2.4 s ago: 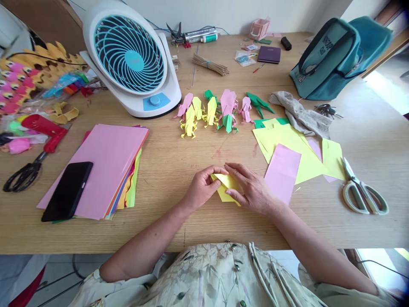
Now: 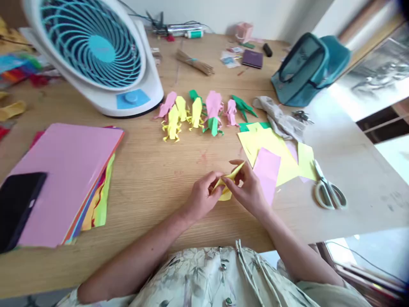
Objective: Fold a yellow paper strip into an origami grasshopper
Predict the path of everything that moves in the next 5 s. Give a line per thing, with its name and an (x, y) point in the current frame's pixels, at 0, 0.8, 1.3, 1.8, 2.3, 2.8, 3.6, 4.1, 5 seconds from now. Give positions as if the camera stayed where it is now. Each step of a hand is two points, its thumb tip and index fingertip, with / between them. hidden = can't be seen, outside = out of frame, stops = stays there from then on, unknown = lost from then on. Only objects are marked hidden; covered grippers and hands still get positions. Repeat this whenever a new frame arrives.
yellow folded origami paper: (228, 182) (226, 184) (220, 179) (215, 188) (215, 180) (221, 180) (223, 182) (224, 185) (225, 182)
left hand: (223, 185)/(226, 179) (223, 186)/(223, 184) (216, 179)/(215, 176) (217, 184)/(214, 182) (221, 191)/(216, 170) (211, 184)/(216, 171) (213, 183)/(220, 176) (215, 183)/(221, 181) (216, 184)/(222, 177)
right hand: (224, 179)/(230, 163) (221, 183)/(226, 162) (230, 175)/(228, 167) (224, 180)/(223, 179) (224, 180)/(228, 181) (225, 176)/(226, 173) (230, 178)/(229, 176) (237, 182)/(230, 180) (233, 174)/(233, 174)

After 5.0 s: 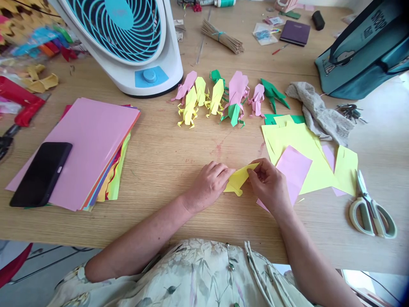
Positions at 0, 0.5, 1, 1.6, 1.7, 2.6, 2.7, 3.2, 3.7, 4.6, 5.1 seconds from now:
yellow folded origami paper: (238, 179) (239, 180) (240, 181) (237, 183) (237, 183) (229, 178) (230, 179) (236, 174) (231, 180) (225, 174) (223, 175)
left hand: (227, 179)/(236, 173) (228, 179)/(235, 175) (232, 182)/(235, 178) (229, 180)/(234, 181) (227, 179)/(236, 178) (228, 169)/(220, 164) (228, 171)/(221, 167) (225, 172)/(228, 165) (217, 179)/(224, 178) (216, 173)/(222, 170) (208, 170)/(219, 170)
right hand: (249, 171)/(249, 171) (254, 170)/(251, 171) (254, 167)/(255, 169) (246, 172)/(246, 174) (246, 172)/(246, 175) (238, 167)/(236, 152) (228, 173)/(232, 154) (226, 177)/(237, 155) (227, 183)/(225, 170) (226, 184)/(219, 175) (224, 184)/(219, 180)

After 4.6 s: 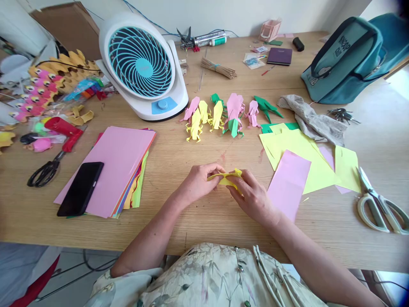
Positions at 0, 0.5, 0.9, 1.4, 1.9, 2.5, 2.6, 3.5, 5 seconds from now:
yellow folded origami paper: (230, 178) (229, 179) (234, 177) (239, 174) (238, 176) (240, 178) (240, 178) (241, 179) (244, 178)
left hand: (222, 178)/(227, 175) (215, 175)/(224, 175) (212, 171)/(219, 172) (216, 173)/(225, 172) (220, 172)/(223, 172) (224, 177)/(226, 170) (223, 176)/(228, 170) (220, 177)/(228, 170) (237, 197)/(244, 195)
right hand: (231, 187)/(224, 179) (230, 187)/(225, 183) (231, 183)/(231, 178) (236, 179)/(235, 176) (233, 183)/(235, 179) (233, 183)/(239, 165) (233, 183)/(239, 166) (234, 183)/(239, 166) (250, 175)/(244, 163)

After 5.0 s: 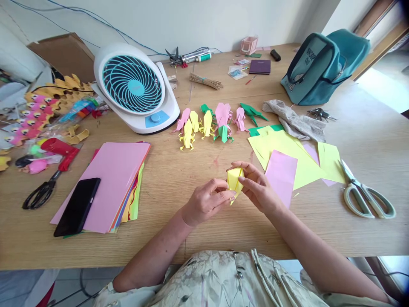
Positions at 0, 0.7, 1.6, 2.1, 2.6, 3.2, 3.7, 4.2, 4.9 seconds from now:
yellow folded origami paper: (235, 180) (238, 181) (236, 182) (237, 181) (236, 185) (239, 183) (232, 179) (234, 179) (230, 188)
left hand: (229, 199)/(235, 196) (232, 187)/(232, 187) (237, 193)/(233, 196) (232, 194)/(233, 197) (235, 191)/(232, 198) (241, 198)/(237, 199) (238, 193)/(234, 193) (233, 197)/(231, 191) (225, 207)/(230, 201)
right hand: (239, 177)/(234, 165) (236, 174)/(240, 159) (231, 178)/(239, 157) (232, 176)/(235, 159) (227, 179)/(232, 163) (227, 179)/(235, 167) (233, 173)/(229, 170) (230, 175)/(233, 176) (227, 187)/(227, 174)

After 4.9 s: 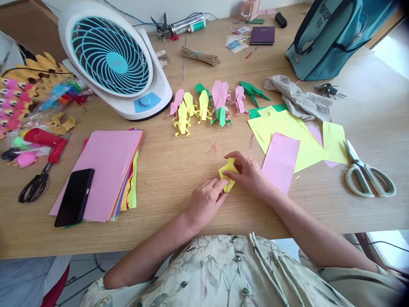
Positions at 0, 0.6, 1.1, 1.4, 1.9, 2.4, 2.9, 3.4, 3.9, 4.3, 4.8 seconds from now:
left hand: (224, 193)/(229, 186) (227, 207)/(232, 191) (228, 217)/(232, 195) (211, 196)/(224, 188) (210, 181)/(224, 172) (211, 185)/(224, 173) (211, 186)/(223, 171) (224, 190)/(225, 169) (226, 197)/(226, 170) (228, 199)/(229, 171) (227, 201)/(232, 172)
right hand: (225, 172)/(225, 159) (231, 177)/(218, 173) (231, 184)/(217, 172) (231, 186)/(216, 175) (231, 188)/(218, 177) (235, 195)/(220, 185) (238, 201)/(221, 194) (237, 201)/(220, 194) (240, 204)/(229, 182) (239, 204)/(228, 183) (237, 198)/(228, 178)

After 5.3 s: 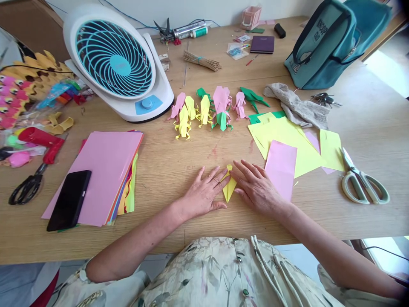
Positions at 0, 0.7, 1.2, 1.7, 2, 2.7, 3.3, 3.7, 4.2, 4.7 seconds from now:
left hand: (227, 208)/(231, 178) (217, 195)/(232, 178) (220, 195)/(233, 179) (224, 195)/(231, 176) (229, 198)/(236, 178) (235, 207)/(235, 178) (239, 210)/(237, 179) (240, 214)/(239, 180) (237, 210)/(239, 182) (238, 215)/(239, 183)
right hand: (235, 190)/(228, 171) (236, 217)/(224, 197) (234, 219)/(224, 201) (233, 216)/(224, 200) (233, 218)/(224, 202) (234, 220)/(226, 206) (261, 209)/(249, 198) (265, 195)/(263, 175) (241, 170)/(235, 166) (234, 166)/(229, 167)

